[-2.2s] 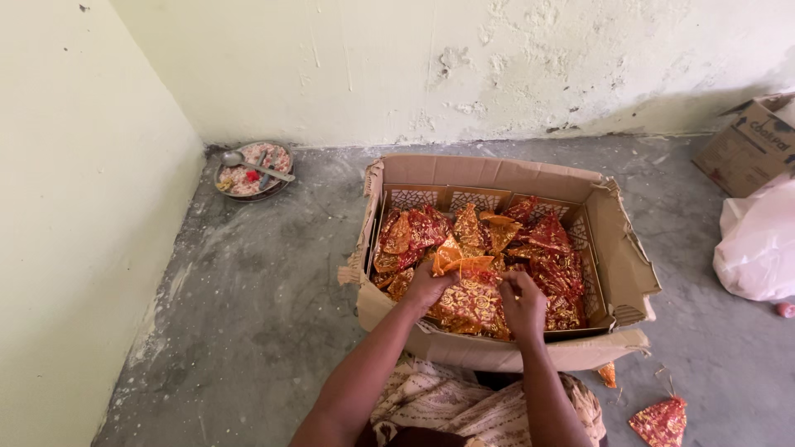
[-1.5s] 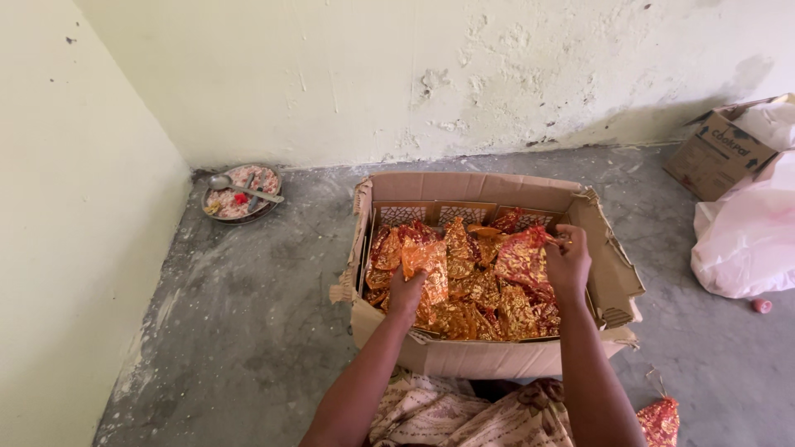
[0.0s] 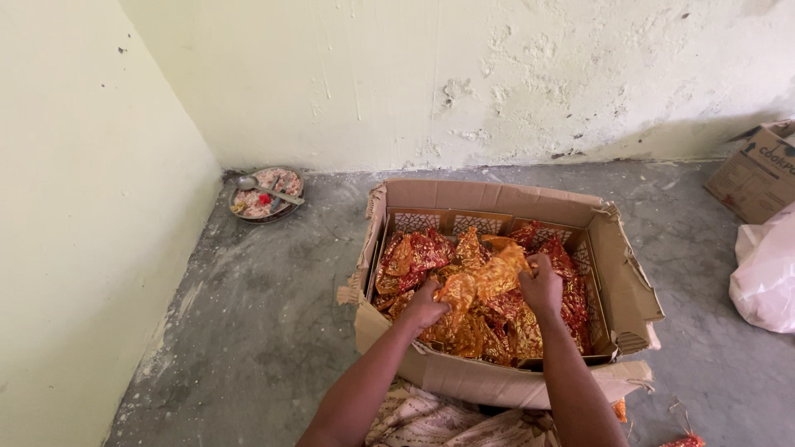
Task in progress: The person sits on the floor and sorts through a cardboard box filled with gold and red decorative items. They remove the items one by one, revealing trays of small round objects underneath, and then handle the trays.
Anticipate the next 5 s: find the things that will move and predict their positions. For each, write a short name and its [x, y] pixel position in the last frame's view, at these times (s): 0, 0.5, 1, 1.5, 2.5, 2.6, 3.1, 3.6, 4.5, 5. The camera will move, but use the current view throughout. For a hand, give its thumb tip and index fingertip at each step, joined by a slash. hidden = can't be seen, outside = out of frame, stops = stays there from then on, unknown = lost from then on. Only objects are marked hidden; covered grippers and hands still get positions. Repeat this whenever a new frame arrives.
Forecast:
orange and gold pouch: [503, 267] [525, 272] [518, 260] [570, 239] [552, 256] stops
orange and gold pouch: hidden hidden hidden hidden [501, 275] [502, 272] [509, 267] [513, 273] [466, 242] [466, 242]
orange and gold pouch: [457, 293] [458, 306] [461, 314] [460, 316] [460, 328] [460, 328] [445, 317] [442, 314] stops
left hand: [449, 308]/[440, 284] [450, 314]/[438, 291] [450, 318]/[447, 297] [451, 318]/[446, 302] [452, 310]/[450, 305] [452, 309]/[450, 306] [441, 290]/[442, 285] [436, 281]/[436, 280] [446, 290]/[440, 284] [450, 290]/[443, 282]
right hand: [523, 272]/[529, 263] [541, 268]/[542, 265] [545, 267]/[536, 264] [549, 275]/[576, 248] [517, 273]/[520, 281] [516, 272]/[527, 285] [528, 270]/[532, 276] [540, 274]/[541, 268] [496, 282]/[494, 276] [467, 327]/[457, 317]

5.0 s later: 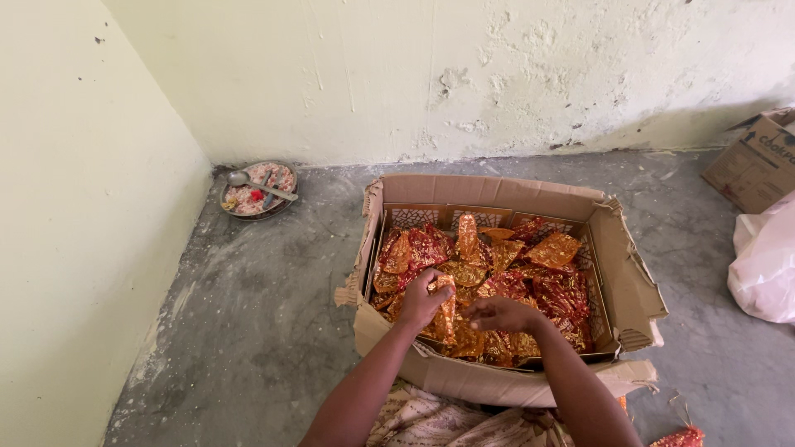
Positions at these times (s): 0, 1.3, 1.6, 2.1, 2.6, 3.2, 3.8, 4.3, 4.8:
orange and gold pouch: [622, 404] [622, 404] [622, 404] [622, 404] [622, 404] [622, 404] [622, 404] [671, 445] [669, 398]
orange and gold pouch: [443, 308] [466, 292] [465, 282] [451, 292] stops
left hand: [454, 289]/[447, 281] [458, 310]/[444, 285] [464, 329]/[449, 325] [462, 336]/[449, 330] [461, 336]/[450, 321] [462, 339]/[455, 329] [453, 349]/[449, 337] stops
right hand: [472, 326]/[461, 316] [486, 303]/[489, 296] [487, 293]/[493, 292] [477, 309]/[472, 299] [490, 313]/[488, 304] [705, 412]/[715, 409] [608, 419]/[646, 414] outside [663, 433]/[667, 409]

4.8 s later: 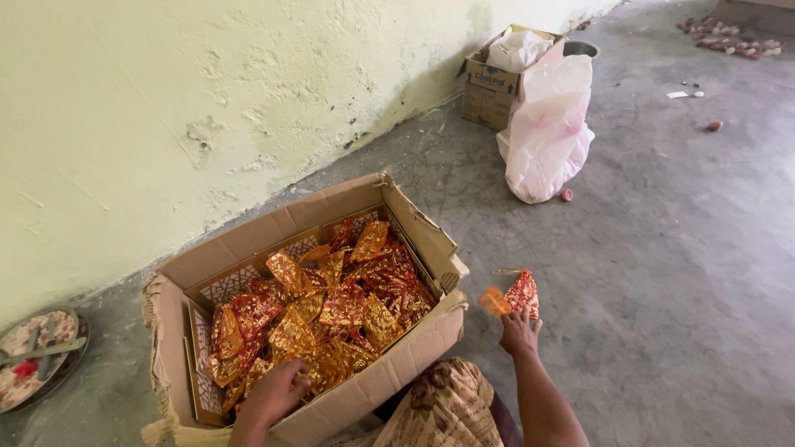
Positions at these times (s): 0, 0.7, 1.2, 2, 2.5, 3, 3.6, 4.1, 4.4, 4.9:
red and gold drawstring pouch: [523, 296] [530, 291] [530, 311] [502, 289] [298, 333] [282, 325] [302, 327] [306, 379] stops
orange and gold pouch: [496, 302] [513, 303] [511, 315] [512, 291] [417, 294] [323, 298] [325, 327] hidden hidden hidden
left hand: [309, 381]/[303, 373] [311, 385]/[304, 379] [305, 383]/[299, 380] [313, 370]/[309, 362] [291, 357]/[260, 315] [283, 344]/[273, 338] [290, 356]/[291, 342] [260, 343]/[254, 341] [268, 345]/[265, 343] [275, 350]/[278, 339]
right hand: [506, 330]/[500, 310] [508, 353]/[506, 307] [512, 336]/[507, 325] [507, 303]/[509, 299] [331, 318]/[332, 316] [330, 335]/[324, 305] [321, 338]/[317, 318] [318, 363]/[321, 360] [319, 366]/[318, 359] [318, 371]/[315, 361]

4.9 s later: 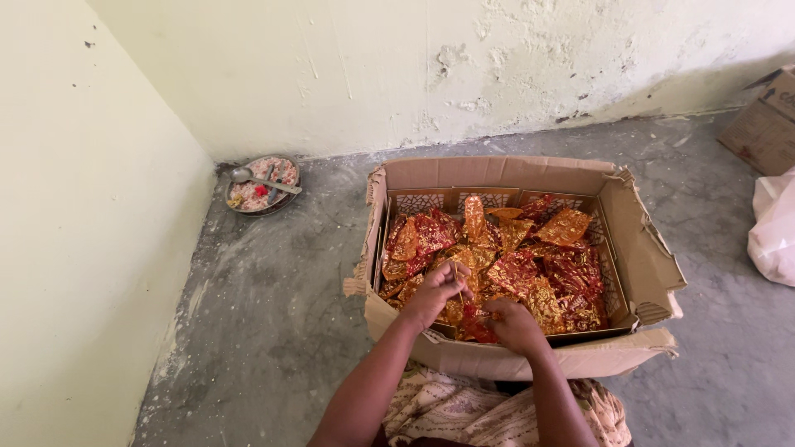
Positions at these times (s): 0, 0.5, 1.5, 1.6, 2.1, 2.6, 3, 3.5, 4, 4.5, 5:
left hand: [464, 283]/[468, 275] [472, 292]/[475, 276] [458, 300]/[469, 281] [457, 297]/[467, 281] [481, 312]/[477, 280] [483, 305]/[478, 287] [464, 273]/[472, 284] [434, 256]/[442, 271] [428, 253]/[442, 263] [487, 314]/[485, 303] [488, 316]/[491, 297]
right hand: [483, 320]/[480, 309] [484, 323]/[477, 313] [497, 314]/[494, 308] [498, 313]/[494, 306] [495, 314]/[492, 306] [492, 313]/[490, 311] [487, 313]/[488, 310] [487, 314]/[487, 302] [493, 314]/[497, 290] [491, 307]/[489, 309] [487, 309]/[487, 315]

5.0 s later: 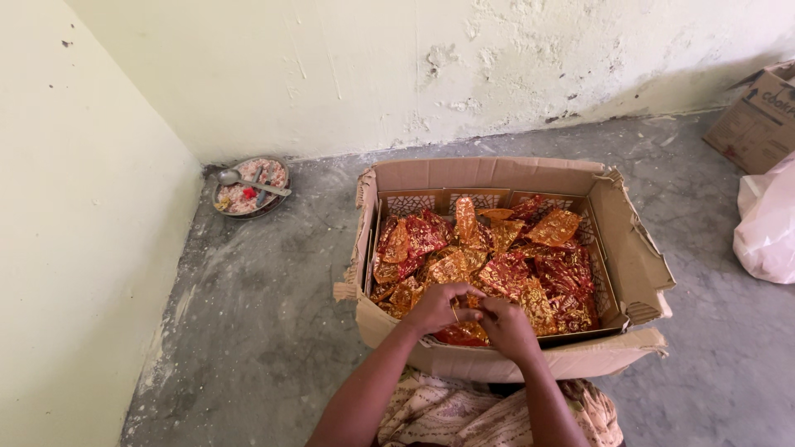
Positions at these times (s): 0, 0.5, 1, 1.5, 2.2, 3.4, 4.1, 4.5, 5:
orange and gold pouch: [470, 315] [468, 330] [473, 331] [474, 329] [474, 327] [476, 323] [472, 333] stops
left hand: [480, 316]/[483, 297] [474, 307]/[469, 295] [476, 311]/[471, 298] [479, 320]/[473, 314] [478, 317]/[472, 309] [466, 293]/[462, 267] [478, 314]/[476, 287] [465, 311]/[470, 295] [461, 289]/[469, 270]
right hand: [479, 310]/[480, 316] [477, 312]/[478, 309] [484, 306]/[484, 306] [493, 297]/[499, 316] [500, 293]/[500, 306] [485, 307]/[482, 277] [481, 320]/[477, 297] [482, 317]/[477, 299] [458, 333]/[465, 322]

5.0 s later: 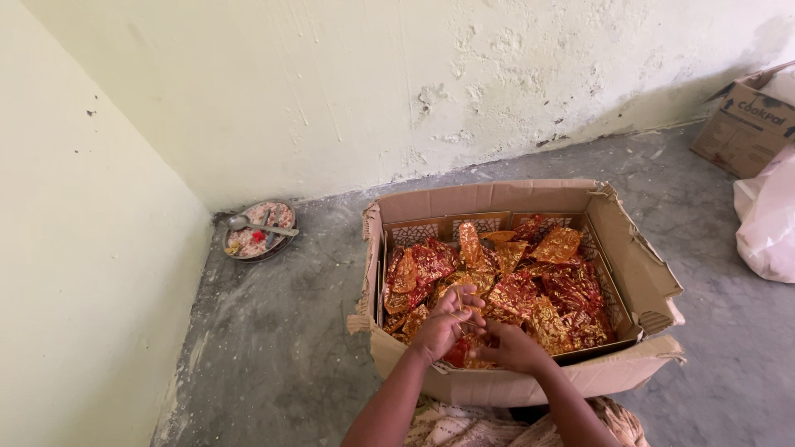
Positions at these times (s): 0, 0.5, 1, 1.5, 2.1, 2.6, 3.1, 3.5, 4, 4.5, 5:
red and gold drawstring pouch: [460, 351] [464, 349] [489, 293] [473, 310] [450, 222] [466, 235] stops
orange and gold pouch: [482, 354] [483, 354] [498, 334] [509, 332] [502, 240] [508, 242] [496, 255] stops
left hand: [469, 309]/[475, 290] [471, 328]/[478, 313] [413, 301]/[414, 294] [412, 305]/[407, 300] [409, 287]/[405, 288] [418, 297]/[413, 302] [426, 315]/[421, 313] [443, 327]/[435, 327] stops
right hand: [471, 354]/[477, 343] [483, 338]/[482, 337] [517, 311]/[518, 310] [501, 299]/[499, 301] [453, 236]/[449, 224] [498, 268]/[485, 253] [579, 340]/[581, 322] [574, 341]/[587, 354] [550, 340]/[561, 337] [510, 350]/[510, 331] [503, 354]/[500, 335]

